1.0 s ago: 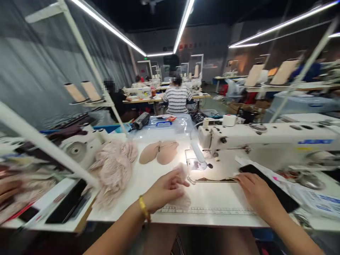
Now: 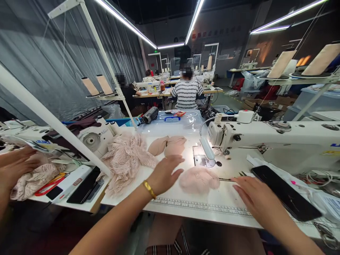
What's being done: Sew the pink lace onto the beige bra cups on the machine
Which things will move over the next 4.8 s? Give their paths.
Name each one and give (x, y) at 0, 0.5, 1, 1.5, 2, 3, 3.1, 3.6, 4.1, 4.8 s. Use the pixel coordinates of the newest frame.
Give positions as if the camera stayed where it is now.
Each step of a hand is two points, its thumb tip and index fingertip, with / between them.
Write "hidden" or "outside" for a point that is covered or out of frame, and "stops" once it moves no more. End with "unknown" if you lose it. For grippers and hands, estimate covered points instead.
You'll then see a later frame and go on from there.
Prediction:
pink lace piece: (198, 181) (201, 186) (206, 210) (194, 192) (195, 193) (197, 184) (194, 170) (186, 165) (185, 165) (187, 163)
beige bra cup: (175, 147) (175, 147) (175, 147) (178, 157) (182, 169) (195, 173) (193, 165) (198, 175) (201, 179) (203, 174)
dark thread snips: (246, 181) (252, 185) stops
left hand: (181, 166)/(184, 159) (205, 176)/(196, 175) (201, 189)/(187, 189) unknown
right hand: (232, 188)/(226, 184) (216, 182)/(211, 177) (212, 183)/(212, 189) (203, 175)/(203, 180) (211, 168)/(203, 173) (212, 171)/(204, 165) (209, 172)/(200, 168) (210, 170)/(200, 170) (212, 174)/(203, 177) (213, 169)/(207, 171)

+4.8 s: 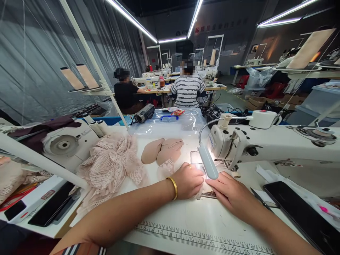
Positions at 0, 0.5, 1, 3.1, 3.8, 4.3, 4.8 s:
pink lace piece: (183, 175) (192, 174) (193, 173) (175, 206) (209, 221) (211, 217) (211, 216)
beige bra cup: (202, 185) (206, 183) (204, 184) (192, 249) (207, 195) (209, 191) (209, 190)
left hand: (202, 185)/(197, 185) (204, 180)/(200, 180) (203, 176)/(199, 175) (188, 223)/(195, 199) (199, 209)/(196, 208) (200, 202)/(198, 204) (198, 201)/(198, 203)
right hand: (216, 187)/(207, 188) (218, 183)/(216, 188) (219, 181)/(215, 186) (217, 248)/(218, 201) (222, 186)/(210, 188) unknown

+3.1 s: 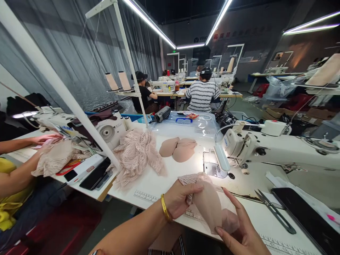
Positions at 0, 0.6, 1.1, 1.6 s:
pink lace piece: (192, 186) (218, 206) (219, 202) (219, 203)
beige bra cup: (209, 204) (217, 186) (219, 183) (219, 183)
left hand: (206, 190)/(209, 181) (209, 196)/(207, 195) (210, 190)/(209, 191) (209, 189)/(209, 191)
right hand: (224, 219)/(227, 190) (231, 181)/(219, 182) unknown

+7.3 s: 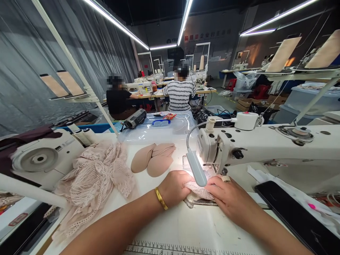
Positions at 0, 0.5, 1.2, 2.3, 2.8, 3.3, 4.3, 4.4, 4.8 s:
pink lace piece: (200, 188) (204, 189) (194, 188) (199, 192) (198, 190) (197, 191) (199, 193) (198, 193) (180, 175)
beige bra cup: (197, 183) (202, 183) (195, 191) (202, 197) (201, 193) (200, 194) (201, 195) (201, 195) (190, 181)
right hand: (218, 192)/(211, 198) (223, 188)/(214, 192) (213, 192)/(206, 187) (220, 189)/(209, 188) (220, 188)/(204, 178) (223, 183)/(214, 178) (220, 182)/(213, 178) (220, 183)/(213, 180) (217, 196)/(213, 205)

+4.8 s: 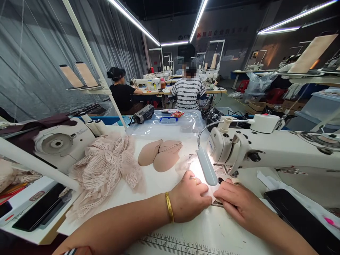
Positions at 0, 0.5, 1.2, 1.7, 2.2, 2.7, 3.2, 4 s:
pink lace piece: (192, 170) (191, 161) (190, 166) stops
beige bra cup: (201, 177) (198, 166) (197, 159) stops
pink lace piece: hidden hidden (176, 206) (152, 201) (165, 220) (170, 229) (171, 235) (193, 236)
beige bra cup: (167, 157) (167, 157) (167, 157) (167, 157) (167, 157) (167, 157) (167, 157) (176, 208)
left hand: (201, 199)/(200, 202) (198, 186)/(198, 189) (188, 208)/(189, 200) (148, 229)/(152, 229) (145, 218)/(154, 212) (158, 220)/(160, 214) (159, 202)/(152, 215) (172, 205)/(162, 209)
right hand: (223, 197)/(218, 205) (220, 190)/(215, 197) (218, 193)/(212, 190) unknown

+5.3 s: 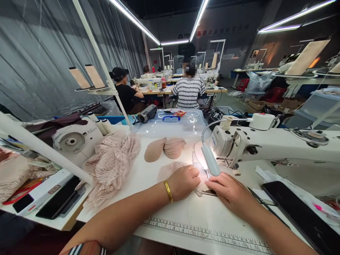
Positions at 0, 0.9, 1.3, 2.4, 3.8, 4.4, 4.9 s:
pink lace piece: (178, 172) (180, 168) (181, 164) (182, 162) (211, 237) (216, 219) (213, 218)
beige bra cup: (202, 183) (205, 181) (206, 181) (205, 180) (194, 234) (202, 218) (199, 212)
left hand: (194, 180)/(192, 185) (203, 180)/(198, 180) (205, 176)/(202, 176) (204, 173)/(202, 175) (195, 242)/(200, 206) (195, 193)/(197, 188) (196, 185)/(198, 181)
right hand: (216, 187)/(205, 185) (218, 184)/(209, 185) (219, 182)/(212, 185) (219, 181)/(214, 186) (222, 204)/(207, 186) (211, 216)/(215, 190) unknown

